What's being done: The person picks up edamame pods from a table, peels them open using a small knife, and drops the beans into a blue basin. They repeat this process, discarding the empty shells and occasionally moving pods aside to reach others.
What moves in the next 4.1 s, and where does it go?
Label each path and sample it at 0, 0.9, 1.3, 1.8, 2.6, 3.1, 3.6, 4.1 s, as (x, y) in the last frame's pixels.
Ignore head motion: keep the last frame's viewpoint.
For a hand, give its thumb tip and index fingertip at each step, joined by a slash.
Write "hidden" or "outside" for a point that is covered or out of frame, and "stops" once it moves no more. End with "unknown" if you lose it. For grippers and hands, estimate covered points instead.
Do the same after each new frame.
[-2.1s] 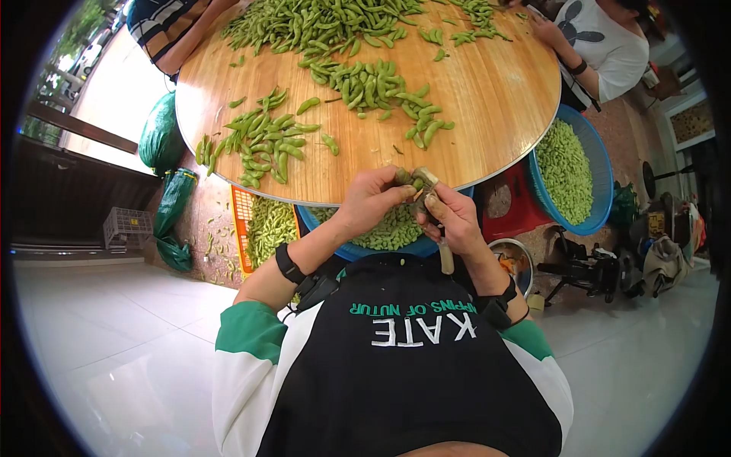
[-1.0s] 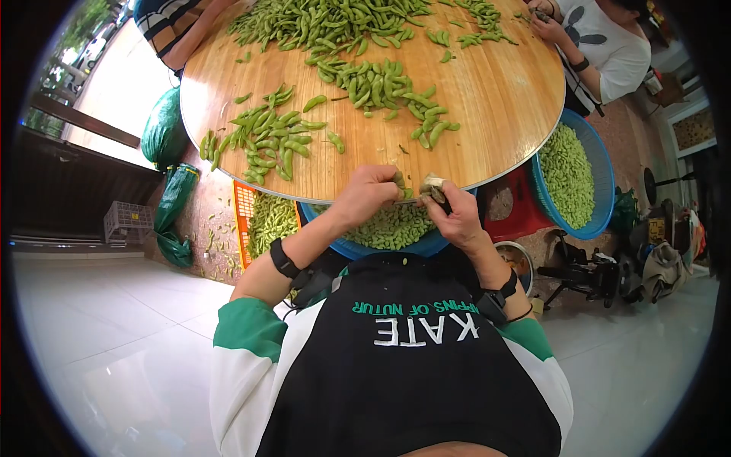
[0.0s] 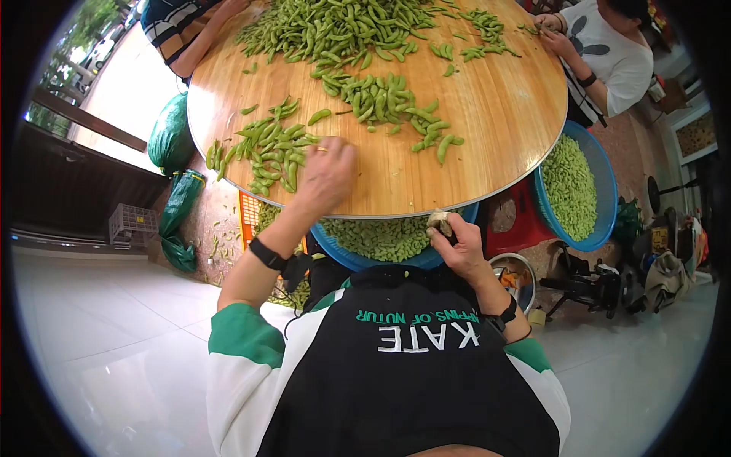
small knife with cream handle: (447, 231) (463, 222) (445, 246) (432, 247) (437, 245) (442, 245) (448, 242) (437, 241)
green edamame pod: (394, 130) (394, 130) (397, 134) (416, 185) (416, 193) (406, 188) hidden hidden
green edamame pod: (419, 146) (419, 146) (419, 146) (419, 146) (419, 146) (419, 146) (420, 146) (425, 174)
left hand: (344, 165)/(347, 155) (398, 239)/(410, 235) (389, 140)/(390, 134) (407, 186)/(409, 190) (411, 190)/(413, 193) (400, 191)/(405, 191) (416, 147)/(414, 139) (413, 174)/(414, 180)
right hand: (430, 232)/(435, 225) (482, 172)/(468, 166) (453, 191)/(437, 185) (422, 198)/(410, 191) (424, 205)/(413, 190) (434, 202)/(430, 184) (448, 197)/(437, 185) (432, 187)/(418, 172)

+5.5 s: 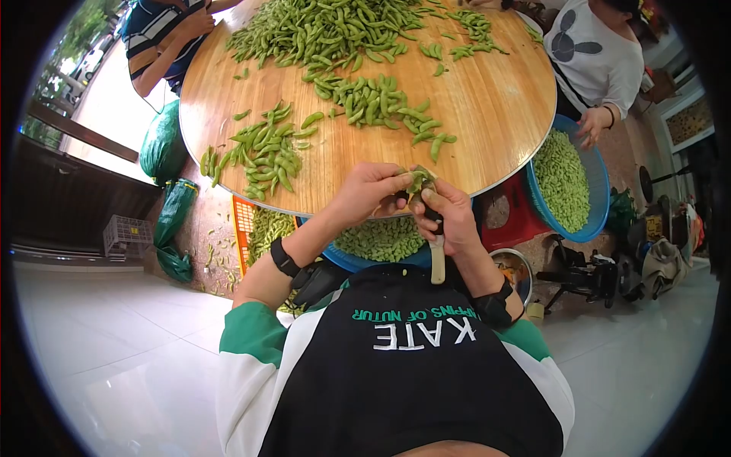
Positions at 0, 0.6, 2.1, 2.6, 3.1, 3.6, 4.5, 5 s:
small knife with cream handle: (436, 243) (443, 232) (447, 219) (473, 235) (441, 256) (454, 243) (446, 244) (441, 247)
green edamame pod: (417, 183) (422, 192) (428, 194) (444, 201) (386, 174) (331, 151) stops
green edamame pod: (440, 143) (440, 143) (440, 143) (440, 143) (440, 143) (447, 149) (429, 173) (420, 177)
left hand: (407, 178)/(408, 190) (419, 195)/(412, 193) (416, 203)/(427, 189) (410, 220)/(418, 215) (380, 143)/(380, 136) (436, 157)/(432, 156) (412, 176)/(420, 173) (414, 184)/(412, 170)
right hand: (427, 193)/(416, 186) (424, 195)/(424, 197) (429, 205)/(432, 201) (462, 193)/(459, 193) (436, 204)/(429, 207) (461, 189)/(448, 190) (447, 185)/(433, 180) (436, 187)/(424, 183)

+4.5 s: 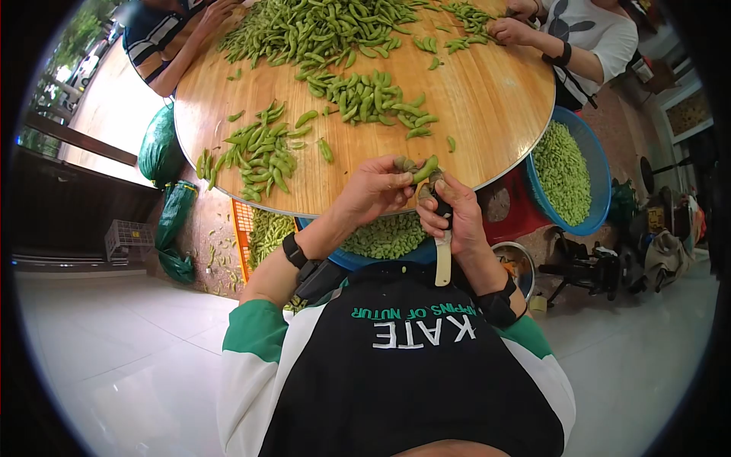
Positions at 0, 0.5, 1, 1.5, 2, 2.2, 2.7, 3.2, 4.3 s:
small knife with cream handle: (443, 242) (438, 245) (440, 247) (441, 247) (439, 250) (438, 247) (435, 247) (439, 247) (443, 259)
green edamame pod: (425, 170) (416, 174) (412, 186) (413, 187) (410, 190) (408, 193) (402, 190) (403, 206) (402, 217)
left hand: (407, 174)/(416, 170) (410, 182)/(407, 167) (407, 184)/(412, 180) (405, 193)/(412, 184) (403, 192)/(409, 186) (402, 187)/(408, 188) (405, 193)/(404, 190) (405, 211)/(402, 198) (393, 234)/(392, 224)
right hand: (443, 182)/(428, 177) (432, 184)/(420, 181) (424, 199)/(411, 191) (433, 196)/(413, 181) (423, 205)/(410, 182) (420, 206)/(409, 184) (419, 207)/(409, 190) (419, 200)/(418, 202) (410, 215)/(409, 221)

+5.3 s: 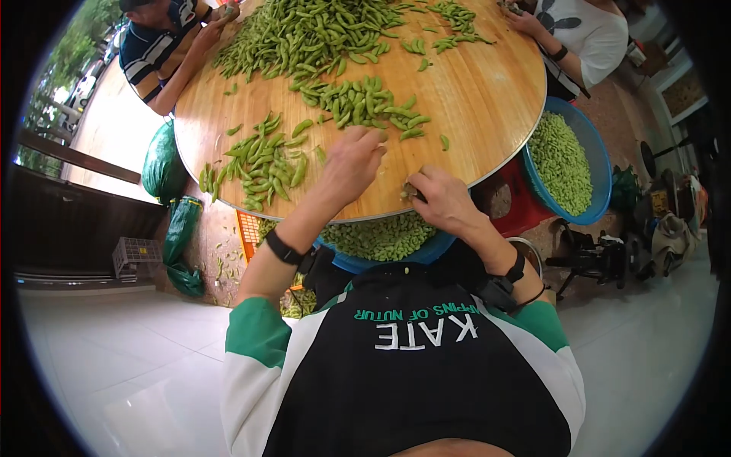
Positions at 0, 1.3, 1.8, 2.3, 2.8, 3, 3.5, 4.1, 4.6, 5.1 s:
small knife with cream handle: (418, 195) (437, 245) (439, 245) (435, 245) (428, 202) (431, 202) (429, 209) (439, 247) (452, 246) (462, 241)
green edamame pod: (411, 134) (406, 180) (410, 183) (407, 185) (410, 197) (407, 203) (408, 209) (349, 168) hidden hidden
left hand: (383, 156)/(383, 141) (396, 185)/(399, 186) (403, 193)/(406, 180) (396, 181)/(396, 191) (406, 208)/(399, 206) (396, 201)/(394, 200) (389, 209)/(398, 199) (350, 180)/(353, 173) (376, 155)/(375, 149) (448, 141)/(441, 135)
right hand: (415, 198)/(416, 187) (423, 195)/(404, 177) (427, 189)/(414, 180) (424, 193)/(411, 183) (416, 198)/(421, 189) (417, 205)/(421, 196) (416, 212)/(424, 205) (408, 225)/(407, 222) (439, 203)/(434, 208) (468, 189)/(457, 187)

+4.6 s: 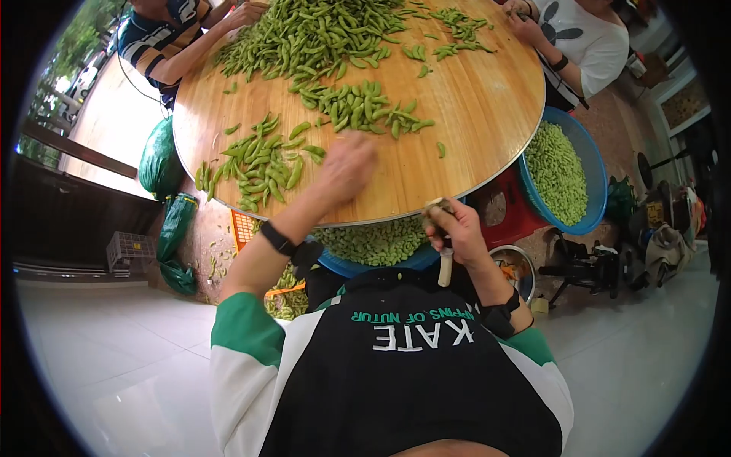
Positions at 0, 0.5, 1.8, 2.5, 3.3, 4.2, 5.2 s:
small knife with cream handle: (445, 254) (455, 248) (421, 247) (417, 258) (408, 250) (426, 245) (423, 208)
short green edamame pod: (441, 150) (446, 151) (392, 189) (386, 192) (389, 176) (400, 200) (399, 208)
left hand: (373, 161)/(371, 154) (445, 148)/(438, 142) (386, 187)/(390, 185) (379, 208)/(380, 199) (385, 185)/(382, 177) (395, 200)/(396, 207) (394, 211)/(386, 212)
right hand: (434, 210)/(428, 215) (463, 197)/(452, 195) (408, 204)/(396, 190) (404, 196)/(392, 191) (402, 188)/(393, 184) (412, 200)/(407, 191) (407, 207)/(410, 195)

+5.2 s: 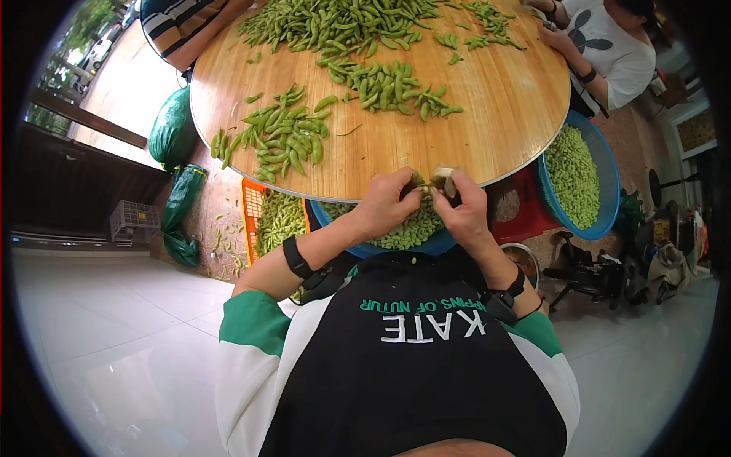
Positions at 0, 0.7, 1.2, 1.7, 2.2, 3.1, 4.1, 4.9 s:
small knife with cream handle: (450, 192) (456, 222) (456, 221) (450, 229) (450, 230) (446, 238) (430, 187) (455, 227)
green edamame pod: (424, 112) (424, 112) (411, 117) (432, 155) (432, 164) (425, 162) (415, 187) hidden
left hand: (421, 192)/(412, 193) (388, 129)/(391, 119) (406, 123)/(401, 118) (419, 163)/(416, 169) (420, 173)/(417, 177) (409, 175)/(415, 160) (408, 196)/(401, 193) (389, 98)/(383, 91)
right hand: (435, 189)/(438, 178) (450, 175)/(440, 167) (454, 167)/(440, 155) (446, 173)/(427, 159) (444, 176)/(426, 165) (439, 169)/(426, 169) (422, 188)/(423, 175) (446, 183)/(433, 172)

